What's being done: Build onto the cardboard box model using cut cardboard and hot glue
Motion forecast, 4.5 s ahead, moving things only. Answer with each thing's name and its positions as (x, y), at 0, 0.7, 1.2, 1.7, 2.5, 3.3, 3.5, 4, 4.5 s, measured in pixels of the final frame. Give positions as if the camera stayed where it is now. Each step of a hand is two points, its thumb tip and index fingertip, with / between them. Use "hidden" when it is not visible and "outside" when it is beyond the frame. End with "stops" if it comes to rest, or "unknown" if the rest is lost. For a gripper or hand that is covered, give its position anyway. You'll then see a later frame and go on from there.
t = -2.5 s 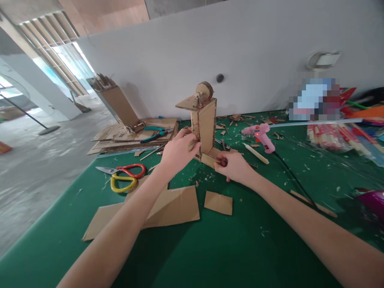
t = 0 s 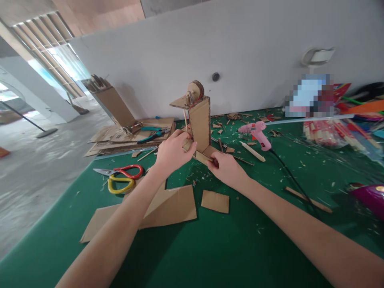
pink hot glue gun: (256, 132) (256, 132) (262, 118) (223, 145) (208, 153) (206, 153) (205, 152) (204, 152) (207, 151)
small cardboard strip: (203, 159) (189, 162) stops
left hand: (194, 143)/(190, 143) (185, 139)/(187, 134) (186, 134)/(185, 134) (185, 133)/(183, 135) (184, 132)/(182, 137) (184, 133)/(182, 136) (184, 133)/(182, 137) (187, 135)/(182, 132) (196, 155)/(189, 162)
right hand: (207, 161)/(211, 164) (257, 145)/(279, 149) (257, 130)/(256, 127) (220, 154)/(225, 165) (204, 159)/(198, 154) (205, 159)/(197, 155) (203, 159)/(200, 160) (202, 158)/(203, 164) (204, 159)/(212, 169)

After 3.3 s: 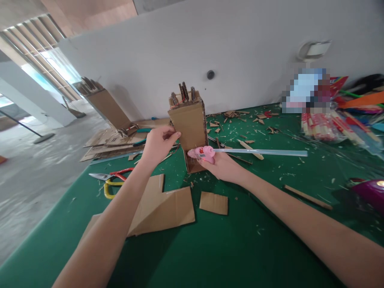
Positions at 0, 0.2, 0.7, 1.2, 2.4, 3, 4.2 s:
left hand: (180, 134)/(178, 137) (179, 134)/(178, 138) (183, 135)/(178, 133) (192, 156)/(186, 163) (195, 160)/(186, 165) stops
right hand: (202, 160)/(194, 156) (200, 160)/(197, 161) (199, 159)/(200, 165) (200, 160)/(209, 170) (201, 157)/(207, 167) (200, 159)/(199, 163) (200, 160)/(206, 170)

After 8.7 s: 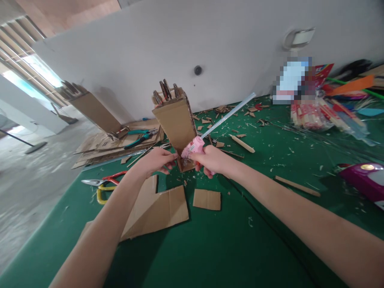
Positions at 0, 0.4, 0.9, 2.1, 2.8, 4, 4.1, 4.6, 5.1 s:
pink hot glue gun: (194, 148) (193, 152) (195, 156) (194, 156) (194, 157) (213, 149) (215, 148) (226, 134) (218, 138)
small cardboard strip: (179, 162) (180, 163) (179, 163) (179, 163) (179, 163) (177, 162) (179, 163) (186, 162) (191, 163)
left hand: (185, 157)/(177, 165) (186, 156)/(178, 165) (185, 158)/(177, 165) (185, 159)/(176, 166) (183, 157)/(176, 166) (175, 136)/(169, 122) (176, 136)/(169, 122) (179, 137)/(166, 121) (188, 165)/(193, 161)
right hand: (189, 156)/(197, 165) (188, 163)/(200, 170) (193, 165)/(205, 175) (193, 168)/(207, 177) (192, 167)/(206, 178) (209, 160)/(219, 170) (211, 160)/(220, 172) (219, 146)/(224, 155) (208, 144)/(207, 145)

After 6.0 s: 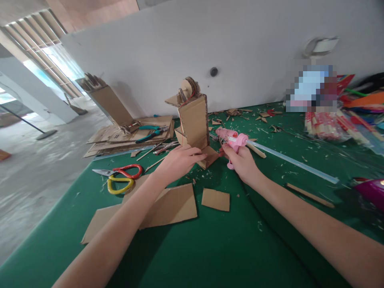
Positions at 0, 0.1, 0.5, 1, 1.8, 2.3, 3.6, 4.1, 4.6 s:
pink hot glue gun: (233, 140) (234, 140) (248, 138) (217, 185) (205, 182) (211, 182) (224, 183) (236, 182) (264, 138)
small cardboard strip: (202, 162) (202, 162) (199, 160) (203, 159) (205, 159) (205, 158) (204, 158) (201, 159) (192, 161)
left hand: (195, 159)/(206, 158) (193, 159)/(206, 156) (189, 130)/(184, 112) (193, 132)/(184, 120) (195, 132)/(187, 120) (195, 132)/(187, 120) (194, 131)/(186, 119) (192, 132)/(184, 119) (177, 133)/(165, 110)
right hand: (222, 144)/(220, 148) (223, 144)/(221, 149) (234, 145)/(233, 148) (228, 191)/(229, 185) (218, 184)/(219, 182) (221, 185)/(225, 184) (234, 187)/(239, 188) (243, 187)/(250, 190) (255, 150)/(265, 164)

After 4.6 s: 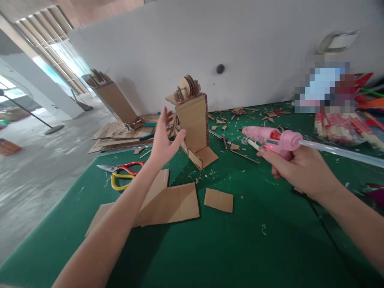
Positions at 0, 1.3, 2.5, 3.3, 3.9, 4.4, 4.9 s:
pink hot glue gun: (272, 139) (269, 129) (277, 117) (236, 127) (238, 129) stops
left hand: (181, 131)/(169, 107) (192, 160)/(199, 159) (172, 149)/(168, 133) (188, 129)/(180, 113) (191, 131)/(183, 117) stops
right hand: (261, 151)/(271, 166) (257, 137)/(254, 146) (267, 119)/(264, 136) (229, 132)/(244, 139) (198, 161)/(206, 164) (196, 162)/(201, 165) (195, 162)/(199, 165)

